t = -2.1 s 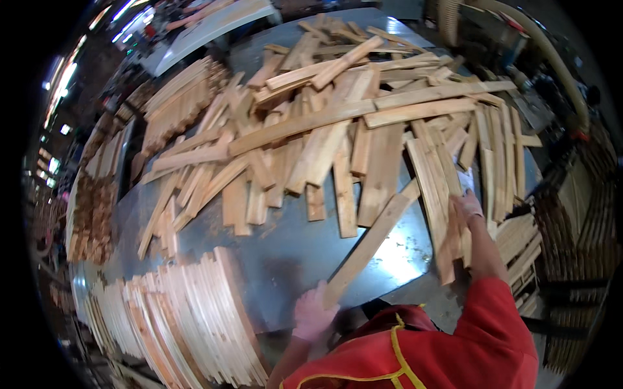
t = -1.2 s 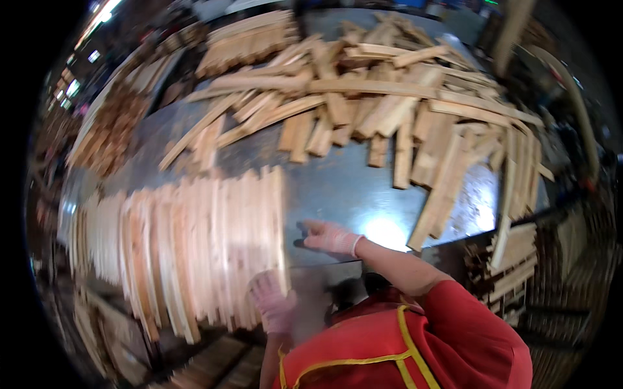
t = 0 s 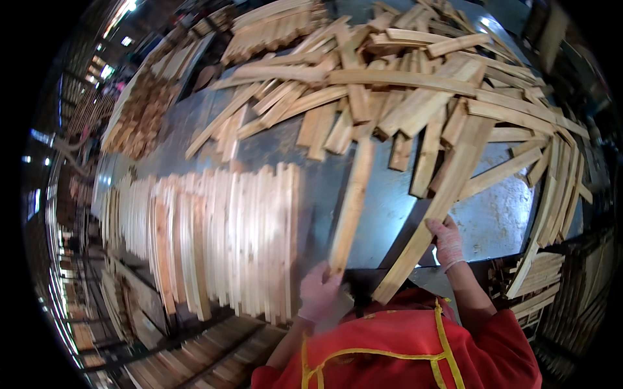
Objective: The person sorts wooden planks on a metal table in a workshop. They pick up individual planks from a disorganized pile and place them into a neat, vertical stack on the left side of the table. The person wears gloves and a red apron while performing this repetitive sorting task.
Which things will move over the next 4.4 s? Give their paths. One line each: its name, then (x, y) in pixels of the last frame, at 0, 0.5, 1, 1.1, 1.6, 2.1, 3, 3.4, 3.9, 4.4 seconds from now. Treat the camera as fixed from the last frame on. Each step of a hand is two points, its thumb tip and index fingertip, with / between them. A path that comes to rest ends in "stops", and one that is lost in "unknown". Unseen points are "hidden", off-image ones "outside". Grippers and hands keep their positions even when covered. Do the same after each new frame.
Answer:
wooden plank: (352, 206) (295, 227) (288, 238) (288, 238) hidden hidden hidden hidden hidden hidden
wooden plank: (438, 209) (303, 227) (302, 236) (302, 236) (302, 236) (302, 236) hidden hidden hidden hidden
wooden plank: hidden (468, 157) (466, 160) (461, 173) (430, 214) (337, 226) (306, 228) hidden hidden hidden
wooden plank: hidden (453, 154) (453, 154) (453, 154) (458, 155) (379, 227) (336, 223) (336, 223) hidden hidden
wooden plank: hidden hidden hidden (523, 152) (523, 152) (523, 152) (504, 166) (430, 202) (395, 211) (345, 187)
wooden plank: hidden hidden hidden hidden hidden hidden (521, 124) (512, 123) (489, 127) hidden
left hand: (336, 274)/(331, 267) (311, 286)/(290, 267) (358, 276)/(338, 250) (379, 268)/(358, 238) (379, 274)/(380, 254) (345, 294)/(335, 284) (359, 269)/(346, 240) (414, 244)/(405, 213) (378, 281)/(360, 261) (316, 270)/(309, 252)
right hand: (429, 219)/(429, 212) (310, 228)/(318, 216) (463, 155)/(463, 153) (448, 187)/(450, 181) (462, 137)/(461, 136) (375, 257)/(378, 244) (487, 181)/(479, 171) (501, 123)/(502, 128) (490, 141)/(483, 134) (324, 276)/(319, 257)

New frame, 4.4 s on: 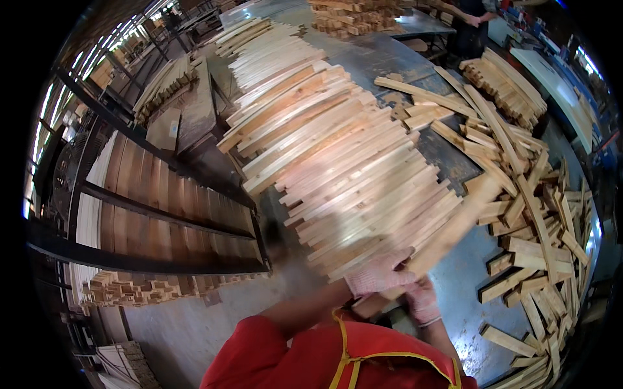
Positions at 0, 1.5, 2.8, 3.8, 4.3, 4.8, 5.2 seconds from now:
bundle of wooden planks: (370, 204) (374, 219) (491, 158) (354, 181) (350, 177) (350, 177) (344, 180)
wooden plank: hidden hidden hidden (503, 293) (487, 292) (401, 228) (329, 139)
left hand: (410, 275)/(412, 256) (299, 149)/(286, 124) (445, 172)/(428, 120) (325, 156)/(321, 138) (369, 250)/(371, 223) (280, 194)/(283, 202) (278, 201)/(276, 193)
right hand: (404, 282)/(405, 264) (390, 272)/(419, 265) (488, 205)/(504, 189) (350, 215)/(359, 199) (468, 299)/(477, 273) (425, 221)/(428, 219) (412, 157)/(420, 149)

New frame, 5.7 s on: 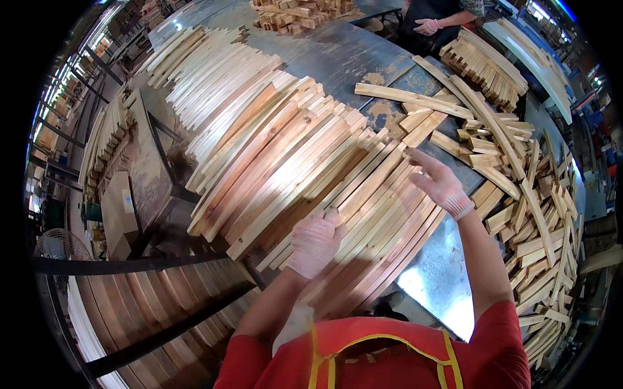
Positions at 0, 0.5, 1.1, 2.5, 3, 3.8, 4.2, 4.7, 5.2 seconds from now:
wooden plank: (362, 193) (336, 179) hidden hidden hidden hidden hidden hidden hidden
wooden plank: hidden hidden (389, 189) (415, 253) (415, 236) hidden hidden hidden hidden
pair of wooden planks: hidden hidden hidden (523, 305) (461, 309) (407, 246) hidden hidden hidden
wooden plank: hidden hidden hidden hidden hidden (517, 345) (524, 313) (489, 264) (457, 274)
wooden plank: hidden hidden hidden hidden hidden (548, 311) (548, 311) (515, 313) (463, 309)
left hand: (342, 226)/(331, 212) (289, 218)/(289, 187) (365, 222)/(352, 200) (406, 284)/(400, 253) (388, 274)/(393, 250) (407, 275)/(419, 251) (486, 313)/(510, 293) (457, 290)/(459, 268) (410, 295)/(405, 279)
right hand: (413, 177)/(411, 153) (424, 185)/(428, 167) (436, 188)/(436, 163) (518, 301)/(524, 304) (452, 318)/(449, 306) (515, 317)/(523, 319) (498, 332)/(510, 328) (494, 319)/(500, 310) (451, 308)/(460, 285)

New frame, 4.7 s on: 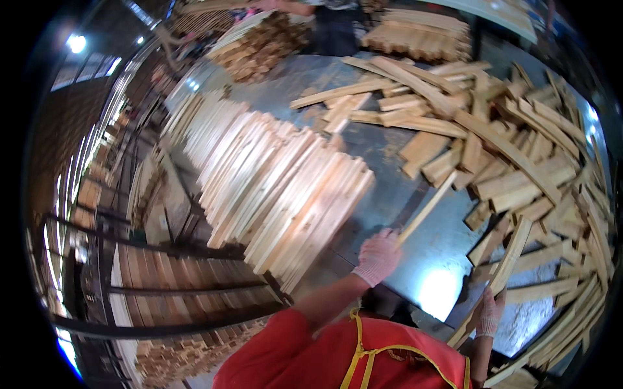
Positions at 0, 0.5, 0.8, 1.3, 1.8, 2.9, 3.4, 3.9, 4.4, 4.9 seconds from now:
wooden plank: (423, 212) (331, 214) (331, 214) hidden hidden hidden hidden hidden hidden hidden
wooden plank: (501, 274) (325, 242) (271, 180) hidden hidden hidden hidden hidden hidden hidden
long wooden plank: (532, 351) (532, 351) (532, 351) (532, 351) (542, 335) (340, 232) hidden hidden hidden hidden
wooden plank: hidden hidden hidden hidden hidden (516, 257) (494, 254) (430, 247) (360, 221) hidden
wooden plank: hidden hidden hidden hidden (547, 281) (547, 281) (547, 281) (501, 289) (392, 237) (372, 230)
left hand: (402, 252)/(399, 227) (327, 252)/(324, 239) (262, 221)/(252, 222) (343, 257)/(341, 235) (424, 296)/(438, 271) (377, 270)/(381, 242) (441, 292)/(446, 255) (392, 284)/(398, 256) (358, 260)/(351, 233) (351, 253)/(353, 230)
right hand: (486, 289)/(497, 278) (367, 262)/(360, 232) (376, 275)/(384, 250) (532, 294)/(543, 303) (498, 351)/(505, 354) (516, 244)/(522, 246) (465, 284)/(468, 272) (508, 284)/(516, 275) (370, 262)/(372, 250) (504, 220)/(510, 190)

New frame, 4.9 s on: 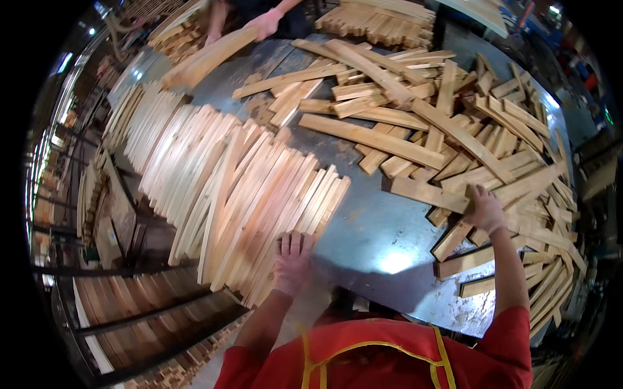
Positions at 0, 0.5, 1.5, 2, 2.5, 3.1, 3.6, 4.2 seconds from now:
wooden plank: (443, 198) (371, 236) (311, 220) hidden hidden hidden hidden hidden
wooden plank: hidden hidden (335, 231) (318, 218) (360, 220) (310, 210) (321, 216) hidden
wooden plank: hidden hidden hidden hidden hidden (435, 236) (395, 233) (335, 204)
left hand: (309, 258)/(309, 234) (295, 252)/(287, 234) (291, 285)/(296, 267) (292, 252)/(288, 236) (356, 231)/(352, 211) (306, 233)/(298, 211) (310, 265)/(302, 237) (362, 252)/(343, 226)
right hand: (467, 214)/(474, 185) (368, 265)/(378, 244) (317, 269)/(325, 261) (331, 157)/(333, 149) (408, 207)/(380, 202) (339, 244)/(344, 220) (420, 238)/(418, 220) (350, 269)/(357, 237)

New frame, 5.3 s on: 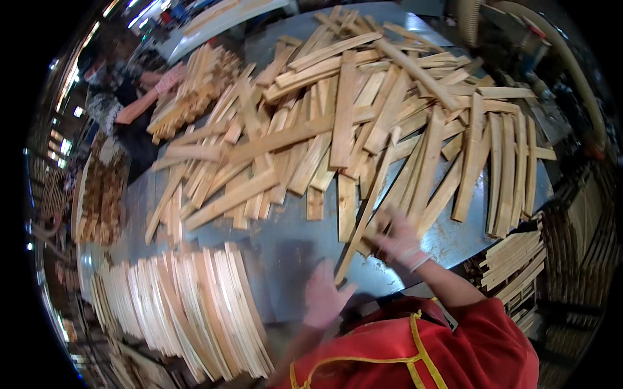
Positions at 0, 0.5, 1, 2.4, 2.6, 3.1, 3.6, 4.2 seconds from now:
wooden plank: (370, 204) (325, 229) (264, 300) hidden hidden hidden hidden hidden
wooden plank: (397, 193) (408, 216) (290, 294) (260, 304) hidden hidden hidden hidden
wooden plank: hidden hidden hidden (283, 261) (263, 291) (265, 297) (265, 297) hidden
wooden plank: hidden hidden hidden (385, 252) (363, 282) (307, 266) (277, 265) (269, 280)
wooden plank: hidden hidden hidden (368, 257) (347, 280) (320, 250) (273, 268) (265, 282)
wooden plank: hidden hidden hidden (294, 275) (294, 275) (294, 275) (324, 228) (275, 319)
left hand: (350, 284)/(327, 260) (301, 301)/(295, 291) (242, 346)/(223, 341) (299, 314)/(282, 309) (277, 325)/(256, 316) (322, 328)/(287, 307) (295, 310)/(273, 302) (293, 323)/(267, 312)
right hand: (384, 223)/(392, 201) (404, 213)/(408, 201) (290, 298)/(288, 282) (385, 228)/(378, 224) (366, 258)/(362, 250) (312, 295)/(316, 282) (356, 220)/(345, 196) (309, 231)/(310, 227)

